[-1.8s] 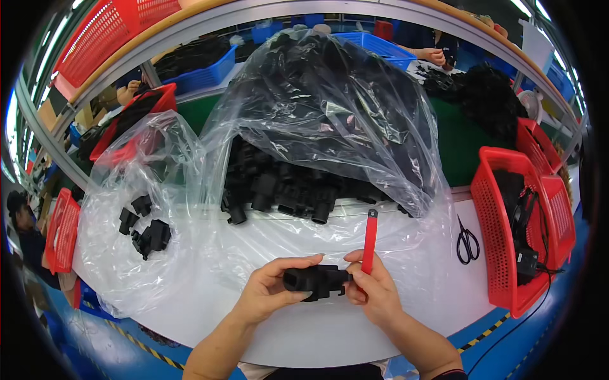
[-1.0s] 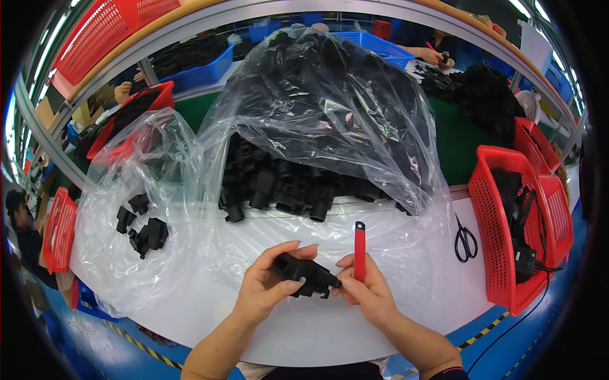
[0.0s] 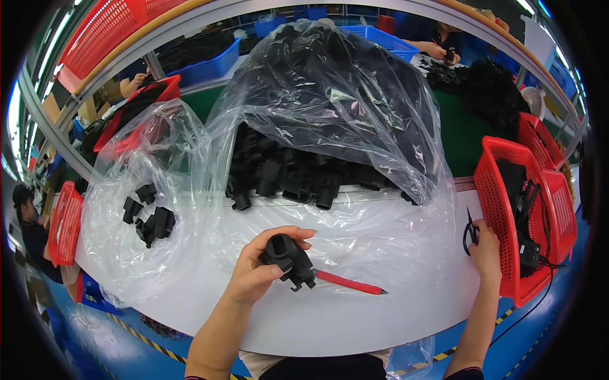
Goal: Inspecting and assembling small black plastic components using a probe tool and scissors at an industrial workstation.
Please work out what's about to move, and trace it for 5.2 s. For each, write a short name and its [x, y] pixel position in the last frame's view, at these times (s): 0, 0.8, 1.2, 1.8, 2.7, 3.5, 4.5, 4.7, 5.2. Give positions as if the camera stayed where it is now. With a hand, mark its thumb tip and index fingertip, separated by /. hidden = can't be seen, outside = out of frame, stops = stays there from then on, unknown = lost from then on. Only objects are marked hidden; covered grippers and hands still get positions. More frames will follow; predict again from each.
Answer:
black scissors: [471, 232] [356, 281] [357, 284] [359, 285] [357, 288] [354, 289] [469, 242] stops
black plastic component: [288, 261] [297, 280] [303, 287] [304, 288] [305, 289] [303, 289] [288, 250] [284, 247] [280, 244]
left hand: [280, 271]/[297, 229] [291, 295]/[318, 262] [296, 299]/[327, 272] [295, 299]/[327, 275] [300, 300]/[330, 276] [297, 300]/[329, 277] [267, 233]/[299, 231] [262, 232]/[297, 226] [268, 237]/[293, 235]
right hand: [480, 247]/[479, 225] [370, 294]/[343, 283] [364, 296]/[342, 289] [371, 296]/[344, 287] [371, 297]/[341, 290] [368, 299]/[340, 291] [416, 261]/[414, 242] [364, 289]/[358, 267] [358, 293]/[353, 276]

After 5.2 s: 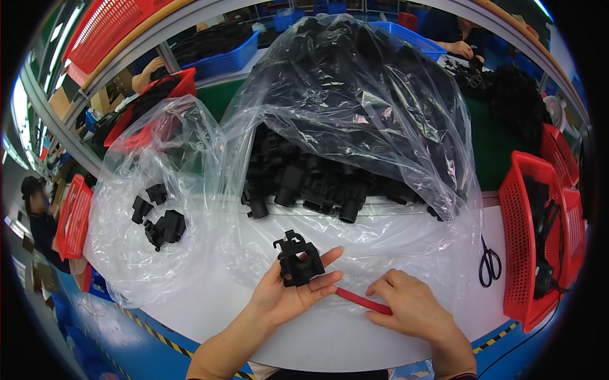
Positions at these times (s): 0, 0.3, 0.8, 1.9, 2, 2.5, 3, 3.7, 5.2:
red-handled probe tool: [368, 304] [365, 301] [371, 298] [370, 284] [372, 280] [415, 247] [386, 265] [382, 277] [373, 294]
black plastic component: [299, 259] [300, 253] [305, 253] [123, 208] [135, 221] stops
black plastic component: [352, 201] [352, 201] [352, 201] [352, 201] [352, 201] [358, 201] [340, 280] [341, 290] [328, 293]
left hand: [286, 251]/[314, 252] [283, 247]/[319, 250] [289, 248]/[321, 248] [155, 209]/[139, 185] [220, 210]/[213, 186] [363, 215]/[359, 188] [330, 299]/[322, 250] [312, 305]/[297, 238] [310, 283]/[328, 251]
right hand: [375, 312]/[372, 294] [379, 310]/[372, 297] [387, 305]/[382, 294] [368, 287]/[360, 278] [373, 283]/[364, 275] [397, 262]/[387, 255] [359, 300]/[356, 255] [349, 317]/[358, 275] [348, 313]/[350, 291]

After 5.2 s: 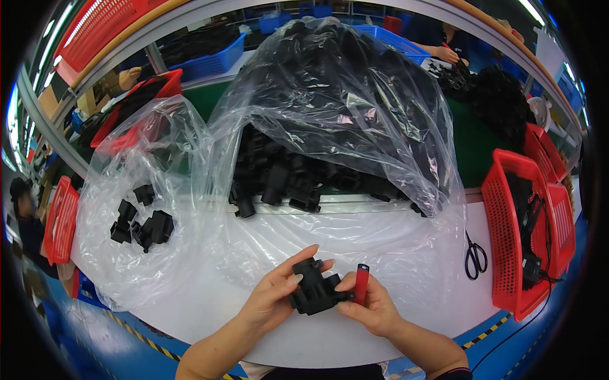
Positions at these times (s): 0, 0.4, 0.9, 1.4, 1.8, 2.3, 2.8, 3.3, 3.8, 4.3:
red-handled probe tool: [362, 286] [353, 266] [365, 265] [387, 282] [369, 315] [363, 314] [386, 305] [365, 295] [368, 307] [376, 319]
black plastic component: [317, 288] [319, 287] [323, 288] [328, 282] [322, 292] [322, 299] [336, 290] [334, 287] [339, 285] [338, 291]
left hand: [299, 278]/[314, 248] [311, 304]/[299, 245] [313, 308]/[310, 260] [315, 308]/[310, 253] [328, 319]/[295, 240] [329, 315]/[303, 257] [322, 314]/[317, 286] [317, 303]/[315, 286] [315, 308]/[313, 271] [311, 305]/[313, 286]
right hand: [337, 308]/[338, 285] [345, 306]/[337, 269] [346, 300]/[345, 273] [352, 301]/[361, 297] [346, 314]/[352, 317] [330, 323]/[335, 276] [340, 317]/[349, 273] [337, 310]/[344, 270] [352, 300]/[353, 292] [348, 301]/[353, 303]

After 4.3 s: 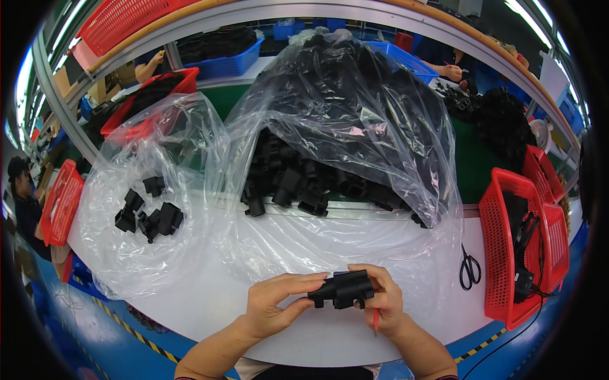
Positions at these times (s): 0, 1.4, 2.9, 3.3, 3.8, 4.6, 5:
red-handled probe tool: [376, 318] [322, 265] [371, 253] [359, 280] [351, 278] [362, 256] [360, 255]
black plastic component: [341, 290] [142, 182] stops
black plastic component: [313, 199] [313, 199] [335, 279] [328, 315] [328, 314] [335, 292] [327, 285]
left hand: [316, 301]/[321, 282] [77, 214]/[85, 212] [337, 285]/[338, 271] [321, 325]/[324, 284] [326, 325]/[330, 288] [318, 320]/[321, 254] [328, 307]/[327, 263]
right hand: [349, 301]/[355, 301] [320, 276]/[308, 269] [344, 289]/[343, 254] [340, 316]/[325, 293] [339, 310]/[322, 295] [351, 288]/[339, 274] [353, 285]/[344, 261]

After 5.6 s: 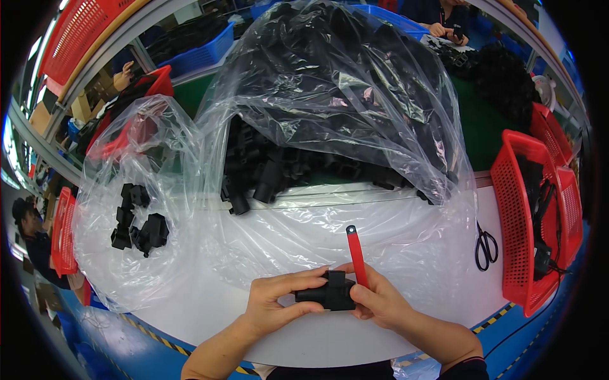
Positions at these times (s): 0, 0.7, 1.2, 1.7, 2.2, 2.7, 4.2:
red-handled probe tool: [357, 257] [360, 265] [358, 272] [369, 274] [367, 277] [375, 297] hidden
left hand: [322, 308]/[322, 281] [319, 308]/[321, 285] [318, 305]/[316, 280] [319, 311]/[313, 285] [317, 307]/[312, 287] [316, 304]/[308, 274] [281, 265]/[273, 230]
right hand: [348, 286]/[339, 272] [345, 292]/[336, 276] [337, 314]/[337, 273] [339, 313]/[340, 274] [338, 315]/[339, 275] [349, 305]/[357, 291] unknown

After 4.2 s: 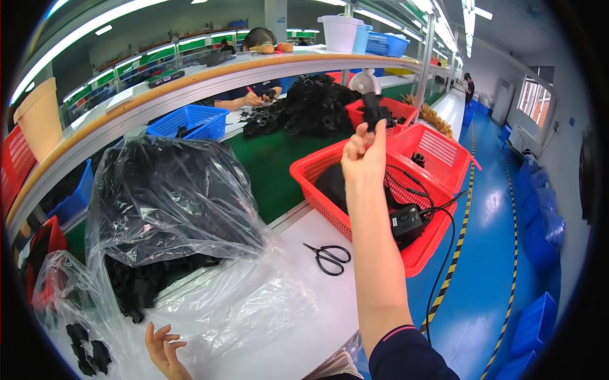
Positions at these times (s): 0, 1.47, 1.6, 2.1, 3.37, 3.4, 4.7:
red-handled probe tool: hidden [206, 269] [204, 288] [200, 351] [218, 322] stops
black plastic component: hidden [187, 288] [187, 327] [194, 357] [198, 342] stops
black plastic component: hidden [188, 311] [180, 325] stops
left hand: [165, 341]/[151, 323] [201, 343]/[170, 317] [200, 344]/[166, 315] [164, 339]/[151, 318] [193, 356]/[183, 346] stops
right hand: [385, 120]/[371, 134] [204, 297]/[207, 295] [204, 314]/[207, 313] [210, 369]/[190, 342] [214, 356]/[201, 329] stops

